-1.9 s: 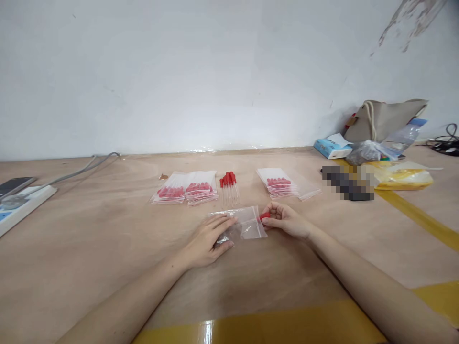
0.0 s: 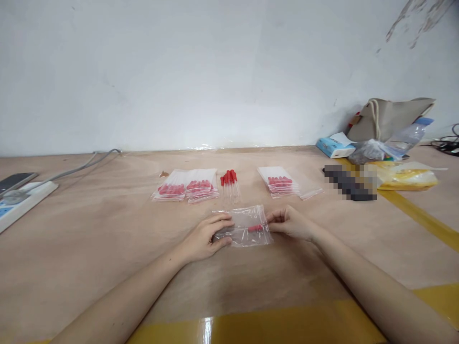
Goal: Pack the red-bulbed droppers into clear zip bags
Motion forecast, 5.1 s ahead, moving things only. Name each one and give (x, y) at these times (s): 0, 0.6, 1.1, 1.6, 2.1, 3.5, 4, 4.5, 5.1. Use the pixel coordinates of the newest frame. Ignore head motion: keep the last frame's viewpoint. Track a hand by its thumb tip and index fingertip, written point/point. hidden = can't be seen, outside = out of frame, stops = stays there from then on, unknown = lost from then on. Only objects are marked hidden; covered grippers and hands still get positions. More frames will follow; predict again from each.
red-bulbed dropper: hidden hidden (251, 182) (266, 185) (285, 203) (244, 225) stops
red-bulbed dropper: hidden hidden hidden hidden hidden (250, 185) (248, 185) (280, 195) (287, 198)
right hand: (265, 226)/(263, 226) (224, 182)/(237, 175) (250, 181)/(249, 178) (267, 190)/(263, 183) (283, 195)/(284, 198) (264, 200)/(260, 201) (243, 185)/(244, 182) (277, 194)/(290, 172) (284, 196)/(297, 184)

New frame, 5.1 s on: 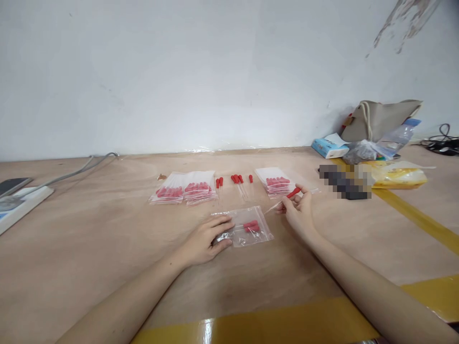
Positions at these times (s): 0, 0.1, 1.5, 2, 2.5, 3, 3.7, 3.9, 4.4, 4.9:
red-bulbed dropper: (284, 199) (284, 200) (242, 222) (242, 222) (242, 222) hidden hidden hidden hidden hidden
red-bulbed dropper: (252, 186) (252, 186) (252, 186) (243, 181) (285, 197) (262, 209) (246, 216) (241, 218) stops
red-bulbed dropper: (243, 186) (243, 186) (243, 186) (243, 186) (243, 186) (243, 186) (243, 186) (243, 186) (249, 183) (260, 191)
right hand: (281, 196)/(294, 184) (282, 196)/(294, 185) (251, 194)/(248, 191) (242, 184)/(243, 175) (282, 193)/(294, 181) (271, 201)/(271, 200) (254, 213)/(248, 215) (255, 212)/(252, 214) (251, 187)/(250, 180) unknown

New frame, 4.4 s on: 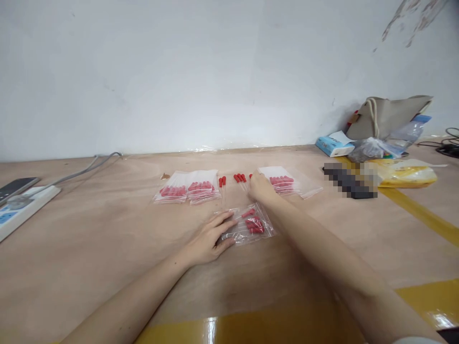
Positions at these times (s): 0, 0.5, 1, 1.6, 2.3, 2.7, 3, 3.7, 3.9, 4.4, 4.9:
clear zip bag: (245, 226) (246, 225) (246, 225) (246, 225) (247, 221) (248, 219) (275, 173) (259, 180) stops
clear zip bag: (306, 184) (306, 184) (306, 184) (306, 184) (306, 184) (306, 184) (307, 184) (307, 183) (307, 181) (226, 223) (237, 225)
red-bulbed dropper: (252, 183) (263, 191) (277, 200) (261, 211) (244, 221) hidden hidden hidden hidden hidden hidden

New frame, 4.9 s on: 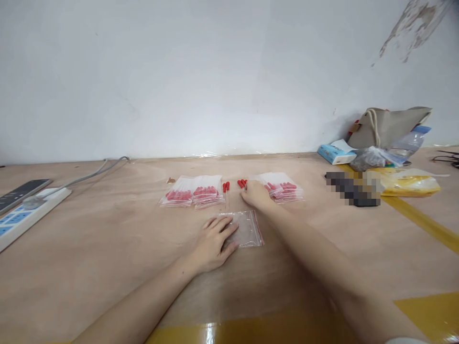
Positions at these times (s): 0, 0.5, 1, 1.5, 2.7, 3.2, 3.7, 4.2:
red-bulbed dropper: (247, 188) (264, 192) (274, 206) (253, 223) (250, 222) (243, 228) (238, 232) (238, 232)
left hand: (237, 244)/(240, 225) (238, 247)/(240, 226) (237, 247)/(240, 225) (238, 243)/(239, 217) (226, 233)/(229, 212) (225, 242)/(230, 226) (224, 243)/(227, 231) (222, 237)/(214, 239)
right hand: (244, 192)/(245, 189) (261, 190)/(265, 183) (271, 204)/(281, 192) (260, 227)/(261, 222) (263, 220)/(261, 215) (258, 225)/(252, 225) (261, 210)/(255, 208) (246, 189)/(243, 187)

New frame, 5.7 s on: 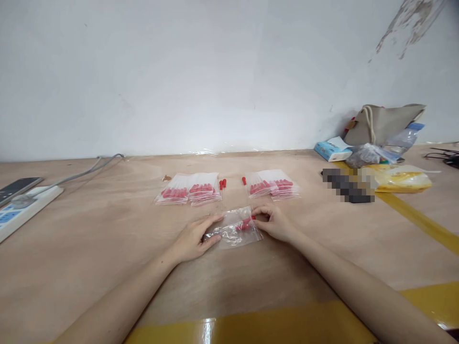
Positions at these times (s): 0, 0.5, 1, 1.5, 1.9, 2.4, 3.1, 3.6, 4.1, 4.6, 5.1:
red-bulbed dropper: (243, 223) (234, 222) (234, 220) (234, 220) (234, 220) (234, 220) (234, 220) hidden hidden hidden hidden
red-bulbed dropper: (246, 187) (246, 187) (244, 184) (266, 178) (272, 201) (264, 209) (242, 222) hidden hidden hidden hidden
red-bulbed dropper: (224, 190) (224, 190) (224, 190) (224, 190) (224, 190) (224, 190) (224, 190) (224, 190) (247, 194) (275, 199) (269, 203)
left hand: (220, 236)/(226, 217) (220, 236)/(228, 218) (219, 237)/(230, 225) (219, 236)/(230, 225) (219, 236)/(229, 225) (219, 236)/(229, 225) (220, 236)/(229, 223) (220, 236)/(227, 223) (219, 236)/(224, 228) (220, 237)/(228, 224) (220, 237)/(228, 224)
right hand: (252, 221)/(251, 218) (253, 218)/(248, 218) (246, 184)/(246, 178) (265, 174)/(280, 157) (275, 197)/(283, 189) (268, 203)/(273, 199) (253, 222)/(249, 217) (249, 199)/(248, 198) unknown

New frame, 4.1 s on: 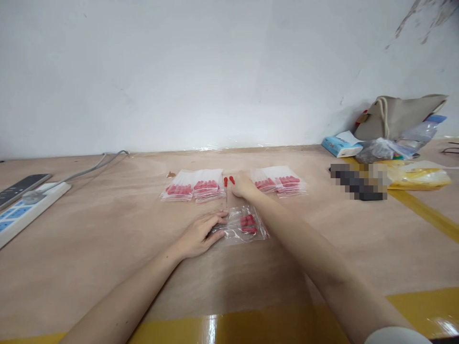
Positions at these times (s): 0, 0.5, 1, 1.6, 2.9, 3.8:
red-bulbed dropper: (253, 191) (282, 196) (275, 200) (253, 211) hidden hidden
red-bulbed dropper: (226, 188) (226, 188) (226, 188) (226, 188) (234, 182) (275, 208)
left hand: (224, 232)/(229, 225) (225, 233)/(233, 220) (225, 234)/(233, 221) (225, 234)/(231, 213) (224, 236)/(238, 231) (226, 235)/(238, 224)

